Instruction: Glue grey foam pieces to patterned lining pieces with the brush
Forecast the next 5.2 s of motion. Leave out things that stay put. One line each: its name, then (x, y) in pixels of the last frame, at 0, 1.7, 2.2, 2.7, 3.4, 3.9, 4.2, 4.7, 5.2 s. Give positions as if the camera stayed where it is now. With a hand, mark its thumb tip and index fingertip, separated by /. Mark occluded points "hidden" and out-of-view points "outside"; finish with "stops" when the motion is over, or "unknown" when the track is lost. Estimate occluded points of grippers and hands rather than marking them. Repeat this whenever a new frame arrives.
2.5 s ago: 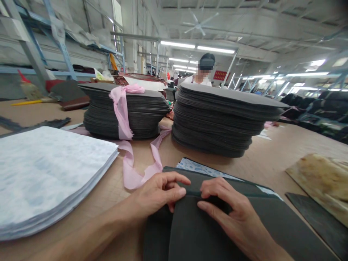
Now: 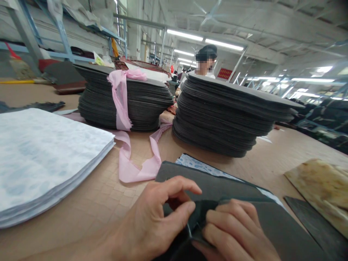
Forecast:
grey foam piece with brown leather backing: (245, 232) (249, 244) (244, 243) (231, 253) outside outside outside outside hidden
left hand: (194, 205)/(203, 199) (194, 198)/(192, 186) (188, 226)/(191, 182) (186, 213)/(194, 183) (189, 208)/(193, 182) (189, 215)/(195, 182) (195, 232)/(196, 180) (185, 233)/(197, 192) outside

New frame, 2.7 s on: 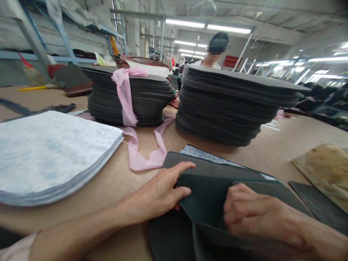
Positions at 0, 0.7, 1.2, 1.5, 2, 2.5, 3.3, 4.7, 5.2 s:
grey foam piece with brown leather backing: (228, 221) (253, 234) (254, 254) outside outside hidden hidden hidden hidden
left hand: (189, 193)/(196, 168) (192, 188)/(196, 168) (192, 193)/(197, 168) (197, 206)/(198, 165) (189, 208)/(199, 176) outside outside unknown
right hand: (233, 236)/outside outside (248, 192)/(238, 156) outside/(194, 253) outside outside unknown

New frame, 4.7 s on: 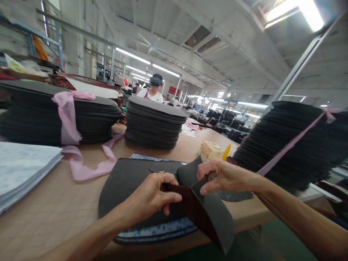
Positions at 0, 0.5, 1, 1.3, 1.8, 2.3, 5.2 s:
grey foam piece with brown leather backing: (206, 204) (209, 200) (216, 202) (209, 196) (204, 193) (187, 195) hidden
yellow-handled glue brush: (226, 154) (226, 154) (226, 154) (226, 154) (226, 154) (226, 154) (246, 157)
left hand: (184, 201)/(177, 198) (198, 186)/(195, 188) (207, 189)/(202, 188) (200, 186)/(191, 183) (190, 186)/(187, 186) (179, 191)/(182, 193) unknown
right hand: (201, 198)/(205, 192) (205, 196)/(189, 177) (214, 196)/(205, 187) (208, 192)/(207, 183) (204, 178)/(202, 184) (204, 220)/(194, 192) (240, 154)/(237, 158)

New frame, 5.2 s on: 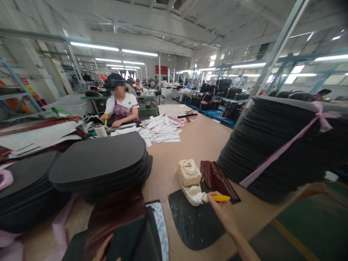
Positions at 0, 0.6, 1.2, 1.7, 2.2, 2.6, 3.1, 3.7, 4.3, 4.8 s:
grey foam piece with brown leather backing: hidden hidden (122, 232) (122, 234) (121, 238) (120, 248) (133, 242) (147, 237) (147, 235) (146, 238)
yellow-handled glue brush: (216, 198) (211, 212) (219, 210) (224, 219) (217, 218) (226, 219) (202, 218) (191, 208) (180, 202) (199, 227)
right hand: (210, 194)/(208, 197) (204, 208)/(200, 202) (207, 208)/(207, 204) (213, 212)/(212, 207) (209, 216)/(207, 209) (212, 213)/(213, 207) (188, 215)/(189, 209) (180, 208)/(178, 205) (170, 203)/(168, 202) (188, 224)/(187, 225)

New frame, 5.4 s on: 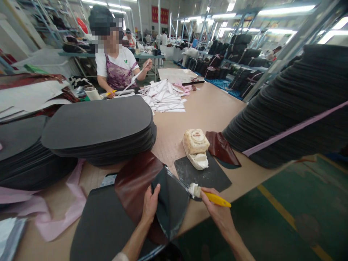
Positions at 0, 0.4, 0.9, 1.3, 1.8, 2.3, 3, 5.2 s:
grey foam piece with brown leather backing: (158, 194) (162, 188) (166, 189) (166, 188) (166, 189) (166, 190) (166, 190) hidden
yellow-handled glue brush: (210, 196) (226, 217) (217, 196) (213, 228) (212, 216) (211, 188) (204, 175) (215, 181)
left hand: (158, 183)/(158, 177) (161, 175)/(162, 172) (176, 190)/(170, 172) (173, 185)/(170, 173) (173, 186)/(171, 174) stops
right hand: (203, 193)/(201, 193) (212, 210)/(210, 208) (209, 191)/(207, 188) (203, 220)/(201, 221) (203, 210)/(201, 212) (205, 185)/(203, 185) (198, 173)/(195, 172) (204, 180)/(200, 173)

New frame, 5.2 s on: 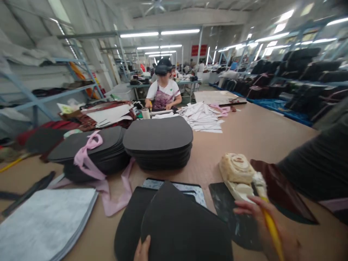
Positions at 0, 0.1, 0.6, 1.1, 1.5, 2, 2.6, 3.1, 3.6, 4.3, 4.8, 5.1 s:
grey foam piece with brown leather backing: hidden hidden (164, 233) (161, 227) (162, 228) (162, 228) (161, 230) (161, 230) (161, 229) stops
yellow-handled glue brush: (268, 214) (209, 214) (192, 220) (182, 203) (183, 202) (179, 200) (177, 200) (176, 202) (176, 201) (178, 200) (174, 212) (198, 214)
right hand: (251, 208)/(245, 200) (200, 214)/(198, 208) (182, 225)/(181, 221) (172, 207)/(173, 201) (173, 204)/(176, 200) (170, 202)/(173, 199) (169, 204)/(170, 199) (168, 205)/(169, 200) (168, 205)/(169, 200) (169, 204)/(172, 200) (168, 215)/(166, 214) (188, 217)/(187, 214)

